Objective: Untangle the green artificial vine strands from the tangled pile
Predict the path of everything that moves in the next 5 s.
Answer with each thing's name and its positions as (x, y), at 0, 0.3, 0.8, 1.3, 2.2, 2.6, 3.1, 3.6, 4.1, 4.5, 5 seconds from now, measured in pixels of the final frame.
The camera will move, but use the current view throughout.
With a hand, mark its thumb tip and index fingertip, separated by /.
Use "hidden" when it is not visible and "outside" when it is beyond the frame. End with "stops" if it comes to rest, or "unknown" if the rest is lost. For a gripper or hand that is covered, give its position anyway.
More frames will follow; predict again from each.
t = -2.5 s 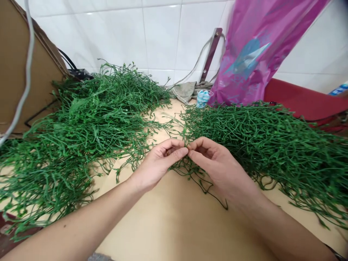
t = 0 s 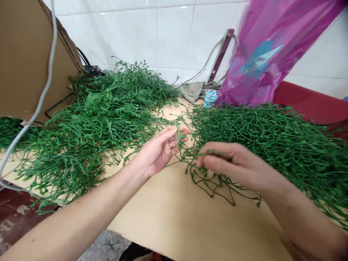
green artificial vine sprig: (181, 143) (183, 141) (187, 147) (192, 149) (193, 148) (185, 159) (176, 157) (219, 182) (172, 138) (185, 147) (186, 153)
left hand: (179, 127)/(179, 130) (184, 129)/(180, 134) (189, 136)/(189, 134) (191, 142)/(188, 146) (193, 149)/(190, 157) (193, 147)/(187, 149) (188, 137)/(177, 148) (220, 171)/(214, 182) (171, 121)/(171, 127) (189, 134)/(188, 140) (193, 137)/(188, 147)
right hand: (198, 157)/(195, 168) (240, 117)/(278, 86) (188, 151)/(185, 153) (197, 142)/(198, 148) (197, 148)/(204, 155) (198, 149)/(201, 163) (205, 149)/(219, 165) (242, 122)/(253, 130) (221, 128)/(224, 142) (199, 138)/(203, 153) (193, 148)/(200, 160)

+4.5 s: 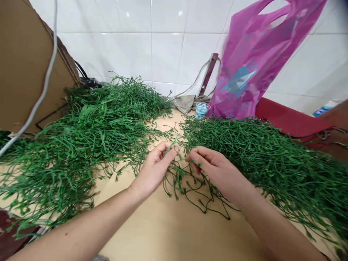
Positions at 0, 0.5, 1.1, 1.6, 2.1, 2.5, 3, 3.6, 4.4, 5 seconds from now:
green artificial vine sprig: (175, 161) (177, 166) (178, 171) (176, 170) (176, 183) (165, 157) (170, 166) (166, 160) (182, 158) (186, 164)
left hand: (179, 148)/(179, 154) (183, 150)/(178, 160) (188, 154)/(183, 157) (183, 150)/(177, 151) (187, 156)/(181, 166) (162, 130)/(182, 139) (164, 134)/(187, 141) (168, 138)/(183, 145) (187, 159)/(188, 147) (193, 161)/(184, 166)
right hand: (189, 152)/(193, 167) (183, 161)/(190, 173) (181, 164)/(169, 166) (180, 167)/(179, 175) (185, 155)/(194, 169) (217, 144)/(217, 143) (182, 162)/(171, 159) (236, 138)/(226, 118) (189, 155)/(186, 156) (192, 161)/(187, 162)

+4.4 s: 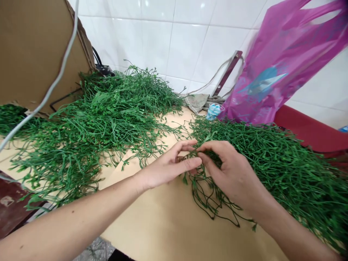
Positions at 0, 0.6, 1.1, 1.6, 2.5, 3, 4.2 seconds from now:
green artificial vine sprig: (194, 156) (196, 163) (185, 150) (186, 156) (203, 165) (188, 167) (187, 145)
left hand: (200, 157)/(201, 146) (204, 160)/(193, 165) (185, 143)/(176, 159) (193, 150)/(198, 158) (207, 162)/(208, 163) (201, 149)/(198, 164) (189, 138)/(188, 140)
right hand: (201, 154)/(197, 155) (202, 161)/(197, 161) (218, 155)/(217, 161) (240, 154)/(227, 161) (204, 166)/(201, 180) (193, 179)/(192, 195) (219, 153)/(211, 146)

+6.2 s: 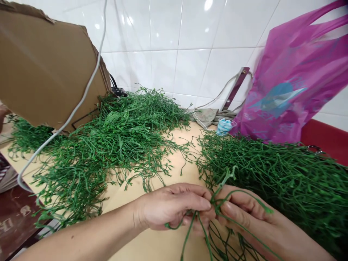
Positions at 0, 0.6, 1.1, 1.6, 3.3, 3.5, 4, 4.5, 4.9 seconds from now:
green artificial vine sprig: (214, 204) (211, 201) (184, 170) (196, 175) (195, 177) (198, 186) (205, 191) (202, 181) (185, 182)
left hand: (216, 204)/(201, 212) (217, 195)/(201, 212) (185, 152)/(185, 162) (205, 172)/(191, 173) (205, 176)/(197, 174) (211, 184)/(202, 181) (215, 191)/(206, 187) (206, 176)/(197, 179) (198, 167)/(189, 176)
right hand: (221, 204)/(214, 224) (209, 199)/(217, 218) unknown

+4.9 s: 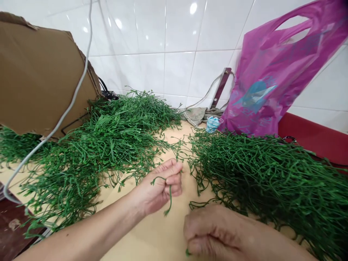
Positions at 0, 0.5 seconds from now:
green artificial vine sprig: (173, 178) (179, 166)

